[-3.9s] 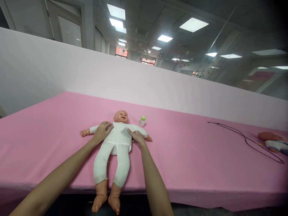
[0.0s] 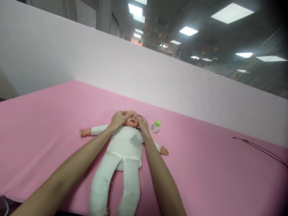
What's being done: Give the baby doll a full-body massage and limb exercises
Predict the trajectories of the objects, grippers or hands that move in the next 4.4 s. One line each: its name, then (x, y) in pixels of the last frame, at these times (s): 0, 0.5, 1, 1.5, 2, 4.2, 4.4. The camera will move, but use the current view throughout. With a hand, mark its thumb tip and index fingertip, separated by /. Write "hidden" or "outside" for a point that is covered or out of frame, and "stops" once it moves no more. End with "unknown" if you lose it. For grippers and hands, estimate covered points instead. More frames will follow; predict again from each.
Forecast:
left hand: (132, 113)/(129, 116) (129, 111)/(127, 119) (128, 112)/(127, 119) (129, 111)/(127, 118) (131, 127)/(132, 113) (88, 131)/(90, 123) (95, 123)/(92, 122)
right hand: (135, 114)/(135, 114) (138, 114)/(134, 117) (137, 114)/(135, 115) (136, 114)/(134, 116) (131, 128)/(135, 112) (159, 153)/(164, 149) (160, 142)/(162, 144)

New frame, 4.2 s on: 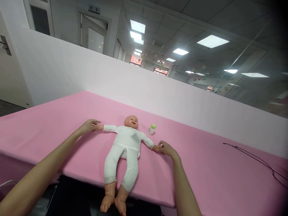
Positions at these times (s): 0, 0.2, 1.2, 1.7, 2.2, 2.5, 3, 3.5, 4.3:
left hand: (101, 128)/(101, 123) (106, 123)/(103, 122) (108, 121)/(103, 123) (123, 140)/(124, 140) (108, 121)/(104, 123) (121, 127)/(120, 125) (114, 123)/(111, 122) (121, 131)/(123, 130) (112, 123)/(109, 123)
right hand: (155, 149)/(159, 146) (155, 140)/(157, 142) (156, 134)/(155, 136) (134, 146)/(131, 144) (155, 135)/(156, 138) (142, 137)/(143, 134) (151, 133)/(152, 133) (140, 139)/(141, 135) (154, 135)/(155, 137)

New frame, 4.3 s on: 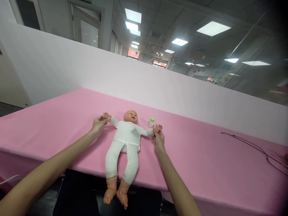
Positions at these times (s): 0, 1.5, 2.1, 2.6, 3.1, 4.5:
left hand: (112, 118)/(108, 118) (119, 127)/(120, 126) (117, 123)/(118, 122) (114, 121)/(113, 115) (101, 120)/(96, 125) (136, 110)/(149, 115)
right hand: (153, 127)/(154, 129) (139, 133)/(140, 130) (144, 130)/(145, 127) (148, 129)/(150, 126) (155, 135)/(158, 138) (139, 116)/(142, 109)

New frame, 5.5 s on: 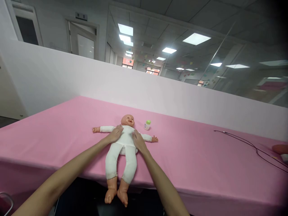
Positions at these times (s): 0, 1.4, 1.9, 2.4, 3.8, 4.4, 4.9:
left hand: (123, 127)/(124, 125) (99, 134)/(94, 133) (110, 117)/(108, 118) unknown
right hand: (133, 131)/(135, 128) (155, 139)/(159, 143) (145, 127)/(145, 127) (137, 123)/(138, 124) (141, 130)/(139, 127) (141, 124)/(140, 123) (140, 124)/(140, 124)

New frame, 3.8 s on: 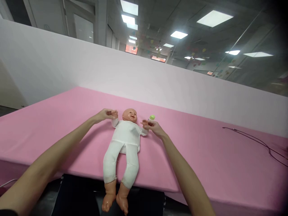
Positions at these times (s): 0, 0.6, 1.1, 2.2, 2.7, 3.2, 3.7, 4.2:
left hand: (116, 118)/(117, 117) (118, 113)/(118, 112) (118, 113)/(115, 114) (121, 113)/(117, 115) (110, 140)/(113, 137) (121, 113)/(116, 116) (109, 137)/(114, 135) unknown
right hand: (144, 126)/(142, 123) (145, 120)/(143, 118) (144, 120)/(143, 119) (142, 118)/(142, 120) (145, 148)/(141, 145) unknown

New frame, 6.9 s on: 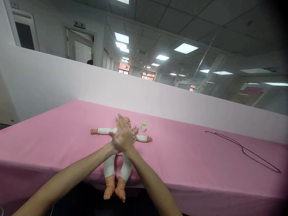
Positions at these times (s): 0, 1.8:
left hand: (121, 122)/(132, 122) (118, 138)/(115, 131)
right hand: (112, 127)/(118, 115) (126, 140)/(129, 133)

